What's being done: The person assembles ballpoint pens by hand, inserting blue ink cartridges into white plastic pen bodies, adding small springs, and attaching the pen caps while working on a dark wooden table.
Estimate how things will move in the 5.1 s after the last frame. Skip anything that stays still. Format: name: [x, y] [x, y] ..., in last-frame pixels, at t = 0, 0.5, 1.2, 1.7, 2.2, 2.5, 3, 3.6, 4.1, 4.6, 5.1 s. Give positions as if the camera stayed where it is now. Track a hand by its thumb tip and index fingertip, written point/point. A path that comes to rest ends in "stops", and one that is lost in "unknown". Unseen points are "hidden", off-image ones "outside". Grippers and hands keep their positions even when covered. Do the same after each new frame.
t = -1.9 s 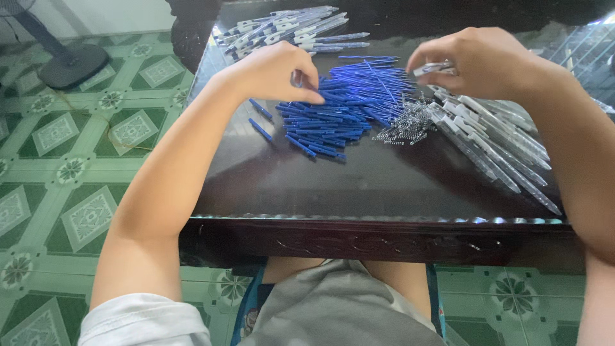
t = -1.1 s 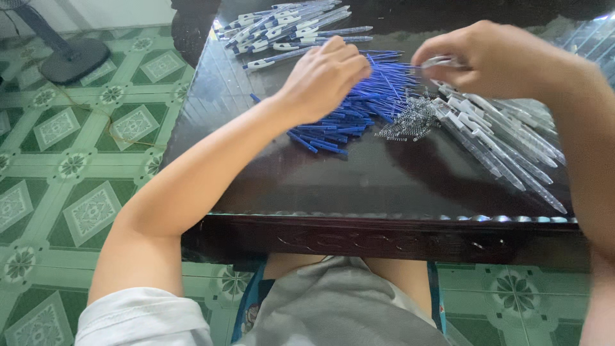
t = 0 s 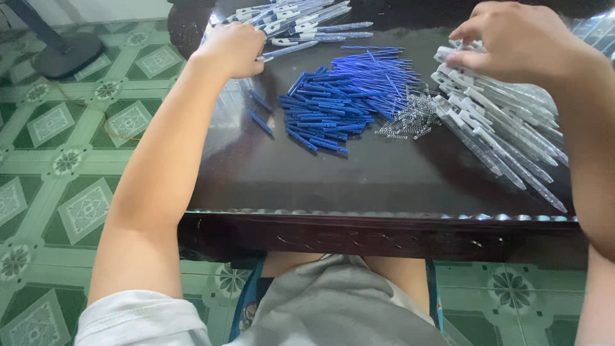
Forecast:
clear pen with white clip: [281, 52] [341, 34] [387, 89] [415, 69] [443, 49] [440, 53] [425, 65] [475, 59] [478, 56] hidden hidden
clear pen with white clip: [334, 36] [334, 36] [334, 36] [334, 36] [334, 36] [334, 36] [334, 36] [334, 36] [303, 50] [301, 50] [331, 34]
left hand: [255, 64]/[248, 59] [299, 35]/[309, 43] [353, 78]/[342, 94] [373, 68]/[335, 107] [326, 63]/[311, 83] [319, 84]/[304, 88] [359, 61]/[355, 63] [288, 47]/[297, 29] [291, 51]/[286, 46] [287, 54]/[281, 52] [331, 41]/[357, 20]
right hand: [447, 57]/[457, 40] [406, 64]/[408, 2] [386, 94]/[381, 91] [392, 84]/[373, 70] [430, 50]/[407, 45] [429, 54]/[405, 48] [413, 67]/[392, 69] [445, 88]/[432, 90] [451, 65]/[456, 48] [442, 57]/[459, 37] [403, 61]/[407, 3]

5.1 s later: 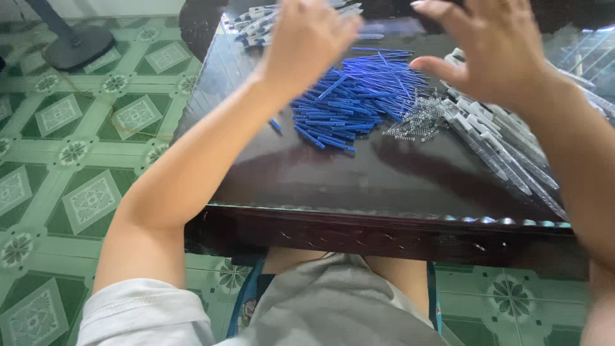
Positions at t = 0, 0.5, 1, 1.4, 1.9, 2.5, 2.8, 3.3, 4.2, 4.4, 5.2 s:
clear pen with white clip: [348, 32] [405, 53] [400, 67] [413, 57] [418, 62] [415, 72] [418, 65] [427, 57] [448, 70] [447, 74] [484, 72]
left hand: [344, 39]/[371, 20] [381, 50]/[362, 44] [378, 77]/[347, 66] [382, 61]/[340, 100] [383, 78]/[369, 82] [384, 84]/[361, 78] [385, 79]/[362, 71] [386, 54]/[366, 78] [397, 95]/[379, 88] [405, 103]/[392, 99] [351, 55]/[349, 54]
right hand: [415, 62]/[423, 4] [414, 52]/[417, 56] [401, 77]/[407, 71] [408, 71]/[406, 61] [414, 79]/[414, 60] [407, 88]/[403, 71] [415, 84]/[399, 63] [410, 71]/[397, 44] [419, 86]/[406, 84] [410, 90]/[404, 91] [453, 94]/[438, 81]

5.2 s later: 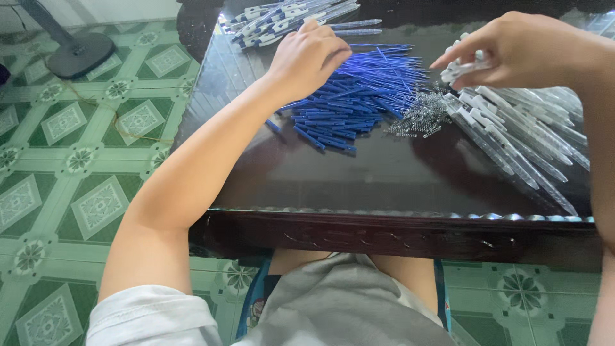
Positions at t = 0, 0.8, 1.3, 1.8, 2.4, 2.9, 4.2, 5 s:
clear pen with white clip: [348, 33] [348, 33] [335, 44] [375, 25] [411, 66] [413, 75] [445, 62] [491, 32]
left hand: [348, 53]/[347, 52] [295, 48]/[311, 31] [305, 52]/[305, 40] [349, 29]/[363, 8] [390, 76]/[360, 69] [378, 77]/[360, 95] [369, 62]/[366, 63] [287, 48]/[276, 27]
right hand: [455, 89]/[438, 75] [475, 41]/[492, 38] [467, 27]/[481, 31] [419, 45]/outside [409, 71]/[414, 76] [403, 78]/[377, 70] [428, 70]/[412, 61] [467, 36]/[468, 22]

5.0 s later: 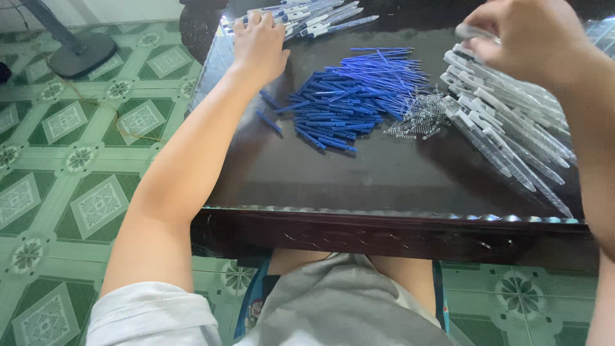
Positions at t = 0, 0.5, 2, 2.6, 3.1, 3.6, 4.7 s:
pile of assembled pens: [303, 17] [310, 6] [291, 31] [292, 36] stops
clear pen with white clip: hidden hidden hidden hidden hidden [374, 17] [426, 62]
left hand: [289, 51]/[278, 31] [312, 13]/outside [327, 49]/[304, 11] [304, 20]/[287, 9] [257, 69]/[245, 56] [322, 47]/[332, 45] [400, 64]/[378, 87]
right hand: [467, 42]/[468, 28] [468, 25]/[484, 12] [455, 48]/[463, 33] [456, 50]/[464, 33] [455, 48]/[462, 33] [405, 72]/outside [414, 74]/[394, 59]

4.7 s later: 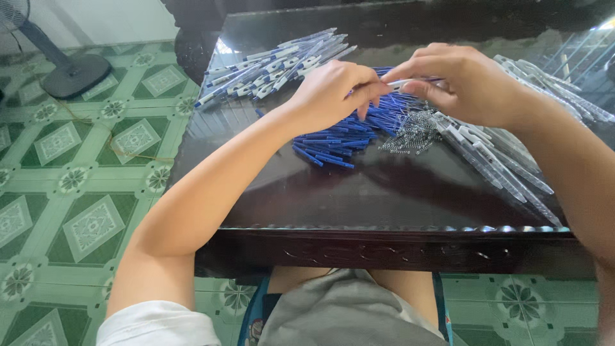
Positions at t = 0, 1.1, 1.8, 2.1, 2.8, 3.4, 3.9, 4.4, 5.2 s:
clear pen with white clip: [415, 83] [448, 82] [485, 70] [500, 67] hidden hidden hidden hidden hidden
clear pen with white clip: hidden hidden hidden hidden [293, 71] [379, 58] [411, 83] [423, 74] [414, 85]
left hand: [390, 85]/[370, 106] [358, 82]/[363, 78] [237, 87]/[232, 66] [262, 68]/[239, 69] [292, 91]/[269, 88] [339, 57]/[342, 57] [392, 92]/[362, 85] [354, 80]/[333, 102] [372, 81]/[367, 77]
right hand: [404, 93]/[384, 80] [436, 89]/[418, 90] [463, 82]/[463, 78] [470, 62]/[482, 63] [470, 52]/[483, 48] [401, 83]/[397, 27] [398, 96]/[390, 79] [436, 81]/[392, 67] [409, 88]/[392, 85]

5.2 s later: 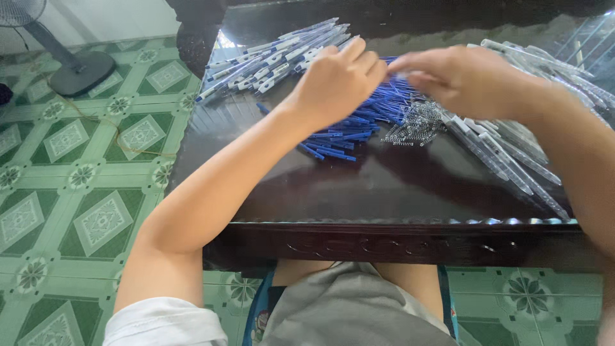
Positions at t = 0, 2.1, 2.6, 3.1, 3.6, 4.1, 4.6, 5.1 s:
clear pen with white clip: hidden [375, 37] [402, 71] [408, 76] [424, 72] [445, 60] [457, 77] [507, 43]
left hand: [374, 71]/[369, 67] [315, 47]/[323, 50] [365, 62]/[349, 80] [365, 72]/[353, 84] [355, 80]/[333, 99] [337, 122]/[316, 108] [352, 72]/[352, 71] [263, 79]/[251, 69]
right hand: [412, 77]/[395, 75] [411, 59]/[416, 2] [403, 70]/[431, 87] [399, 91]/[401, 83] [409, 85]/[387, 74] [434, 63]/[413, 62] [441, 88]/[423, 91] [461, 71]/[436, 62]

